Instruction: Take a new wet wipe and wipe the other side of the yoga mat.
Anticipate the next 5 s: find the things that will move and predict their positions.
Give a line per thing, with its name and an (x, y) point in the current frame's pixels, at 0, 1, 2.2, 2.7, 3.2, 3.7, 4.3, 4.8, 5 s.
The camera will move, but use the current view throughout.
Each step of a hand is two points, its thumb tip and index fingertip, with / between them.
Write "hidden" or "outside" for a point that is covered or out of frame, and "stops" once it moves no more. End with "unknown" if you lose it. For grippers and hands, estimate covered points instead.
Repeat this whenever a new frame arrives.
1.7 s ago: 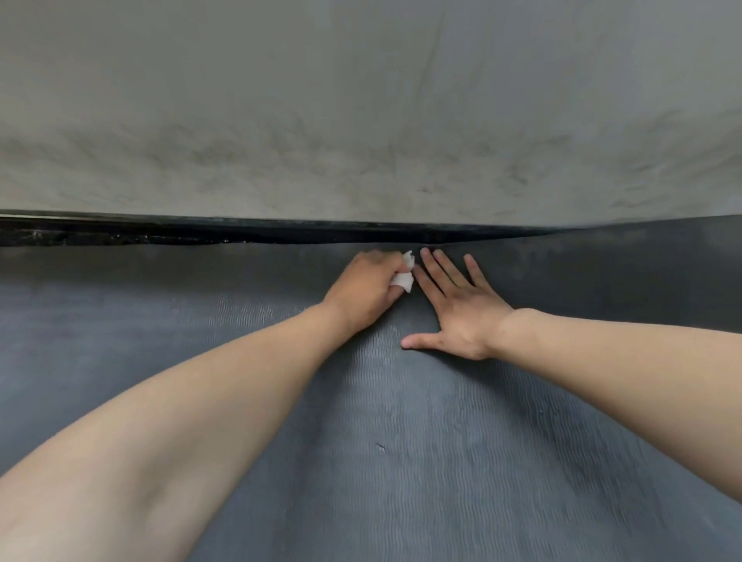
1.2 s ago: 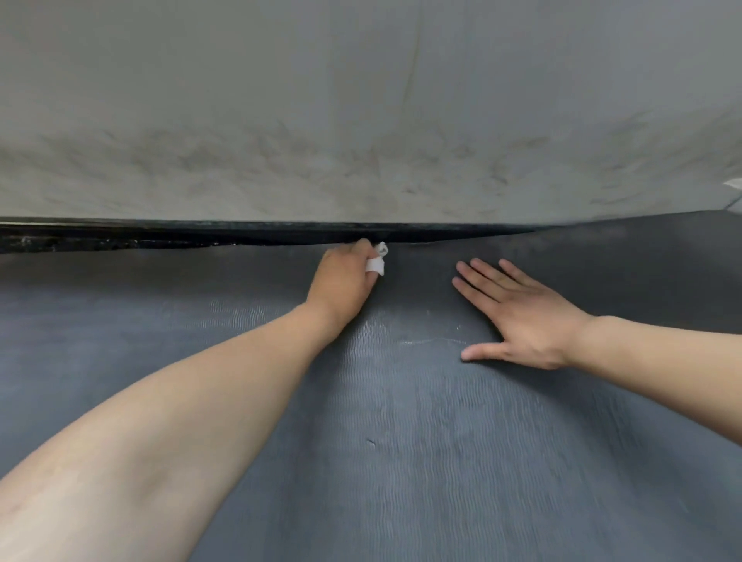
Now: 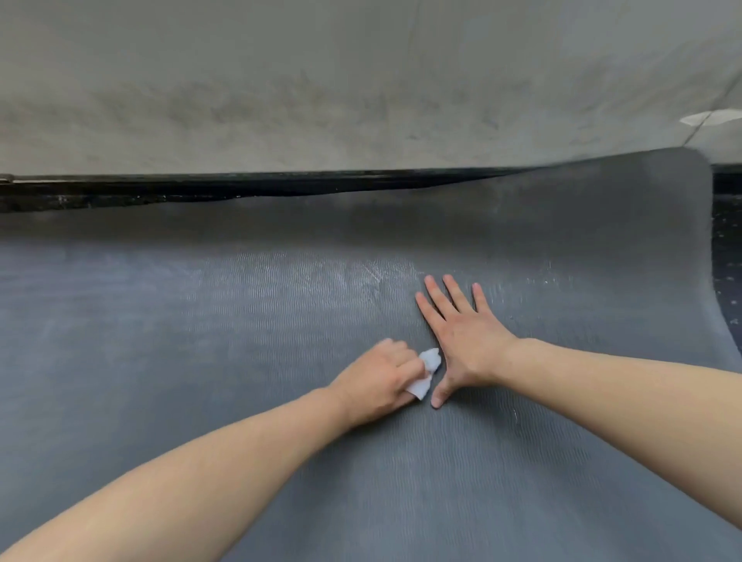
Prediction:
white wet wipe: (425, 373) outside (455, 384) (413, 252) (465, 228) (462, 196) (449, 219) (466, 277) (476, 286)
left hand: (425, 385)/(410, 382) outside (448, 381)/(436, 378) (411, 255)/(404, 251) (458, 229)/(453, 227) (449, 202)/(441, 202) (443, 224)/(445, 218) (459, 282)/(458, 278) (473, 294)/(474, 291)
right hand: (427, 405)/(422, 287) outside/(426, 409) (476, 399)/(463, 280) (480, 347)/(479, 244) (488, 355)/(482, 250) (491, 355)/(482, 250) (551, 334)/(507, 245) (536, 341)/(512, 248) (541, 354)/(516, 262)

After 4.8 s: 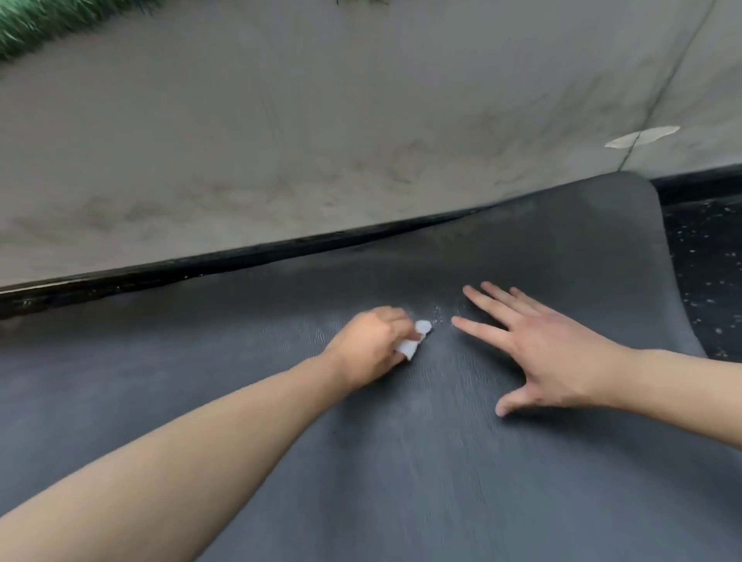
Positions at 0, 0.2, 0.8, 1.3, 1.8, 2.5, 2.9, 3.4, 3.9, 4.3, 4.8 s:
white wet wipe: (414, 340) (424, 349) (400, 378) (441, 464) (441, 530) outside outside (462, 440) (499, 420) (468, 336) (416, 252)
left hand: (406, 346)/(406, 341) (422, 358)/(424, 355) (393, 387)/(400, 376) (427, 471)/(439, 462) (440, 541)/(448, 526) outside outside (463, 449)/(465, 435) (482, 439)/(500, 427) (460, 348)/(469, 340) (409, 256)/(414, 246)
right hand: (487, 415)/(450, 308) (496, 431)/(457, 323) (527, 460)/(482, 353) outside/(454, 425) outside/(456, 425) (508, 550)/(453, 426) (541, 496)/(487, 346) (541, 497)/(488, 344) (538, 494)/(489, 343) (496, 394)/(481, 274) (497, 379)/(484, 278)

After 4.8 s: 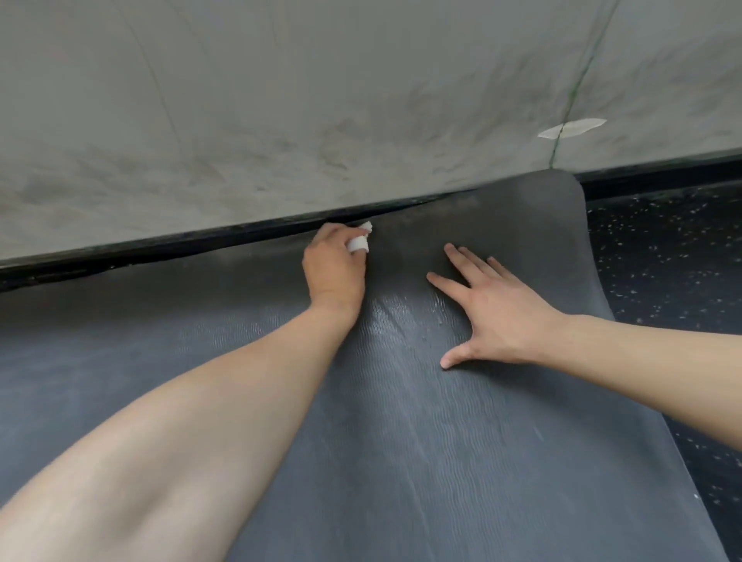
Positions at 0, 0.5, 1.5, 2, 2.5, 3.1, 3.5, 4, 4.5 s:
white wet wipe: (359, 240) (408, 251) (396, 228) (396, 237) (388, 234) (386, 233) (394, 240) (412, 294) (391, 335)
gray yoga mat: (342, 411) (342, 411) (353, 399) (352, 418) (357, 410) (337, 402) (288, 446) stops
left hand: (352, 244)/(357, 234) (411, 263)/(408, 256) (393, 229)/(393, 226) (389, 236)/(390, 233) (387, 230)/(389, 236) (384, 231)/(391, 245) (393, 235)/(389, 242) (410, 300)/(397, 303) (383, 341)/(374, 342)
right hand: (432, 370)/(424, 268) (443, 362)/(433, 262) (536, 250)/(536, 204) (548, 273)/(539, 229) (535, 263)/(563, 217) (547, 407)/(604, 343) (432, 356)/(468, 286) (410, 418)/(441, 303) (389, 475)/(426, 336)

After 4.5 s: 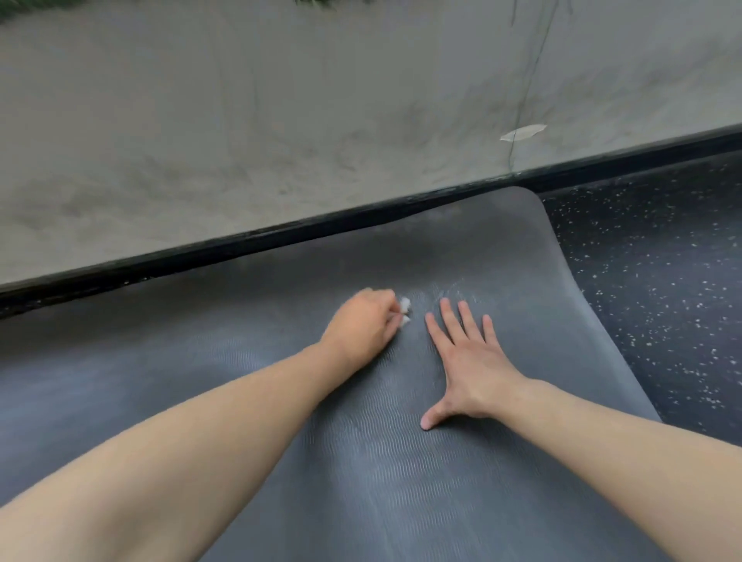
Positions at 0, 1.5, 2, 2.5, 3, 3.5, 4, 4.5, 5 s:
white wet wipe: (403, 308) (382, 243) (377, 240) (376, 251) (413, 302) (398, 315) (434, 365) (480, 446) (432, 417)
left hand: (397, 314)/(389, 317) (378, 244)/(376, 251) (374, 235)/(370, 249) (373, 254)/(369, 258) (407, 306)/(401, 305) (398, 323)/(394, 328) (427, 372)/(418, 379) (480, 451)/(458, 460) (431, 429)/(423, 439)

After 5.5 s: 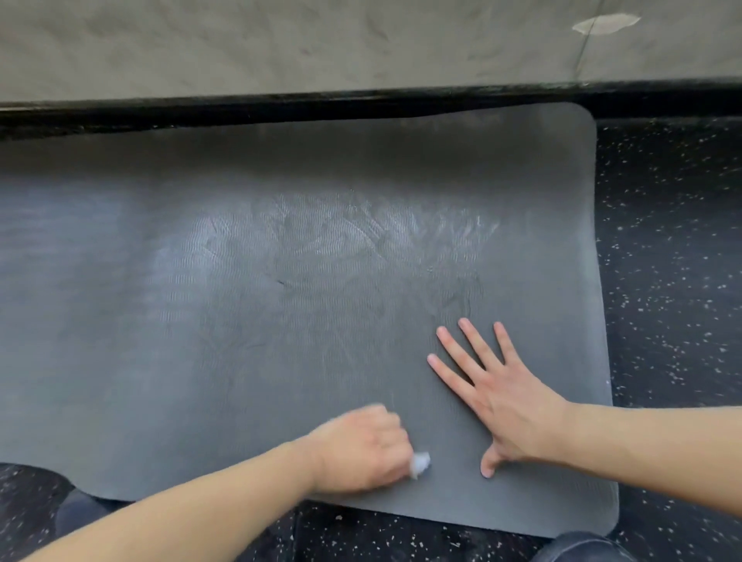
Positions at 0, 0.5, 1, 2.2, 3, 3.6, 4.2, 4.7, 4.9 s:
white wet wipe: (420, 463) (432, 455) (473, 439) (415, 194) (388, 121) (494, 170) (507, 232) (490, 265) (503, 308)
left hand: (412, 449)/(390, 452) (422, 459)/(410, 460) (462, 434)/(449, 437) (409, 195)/(402, 209) (387, 116)/(384, 131) (482, 173)/(475, 177) (503, 232)/(480, 241) (482, 264)/(460, 271) (496, 314)/(477, 318)
right hand: (481, 478)/(443, 347) (505, 529)/(451, 391) (477, 375)/(447, 308) (499, 280)/(488, 165) (501, 243)/(517, 140) (498, 243)/(516, 137) (502, 280)/(520, 172) (506, 352)/(517, 227) (506, 353)/(519, 233)

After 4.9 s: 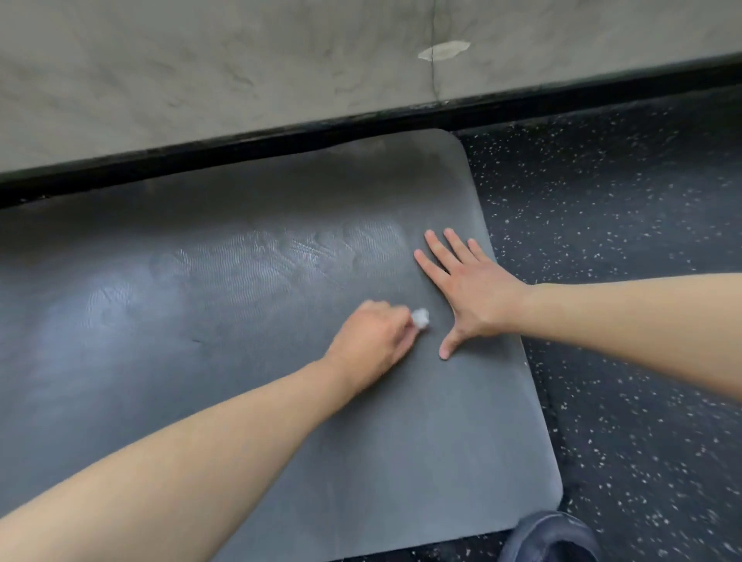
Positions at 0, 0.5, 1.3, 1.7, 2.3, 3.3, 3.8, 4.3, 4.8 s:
white wet wipe: (420, 317) (395, 330) (464, 461) (484, 421) (515, 418) (379, 184) (408, 145) (439, 130) (479, 199)
left hand: (415, 325)/(399, 333) (386, 336)/(373, 340) (457, 468)/(444, 483) (474, 430)/(466, 438) (501, 417)/(486, 422) (380, 184)/(369, 201) (407, 141)/(401, 159) (434, 125)/(429, 137) (475, 201)/(469, 204)
right hand: (431, 361)/(420, 243) (493, 463)/(444, 339) (519, 479)/(454, 360) (513, 453)/(462, 340) (510, 386)/(471, 278) (452, 283)/(450, 178) (447, 277)/(450, 171) (448, 275)/(449, 169) (471, 275)/(491, 178)

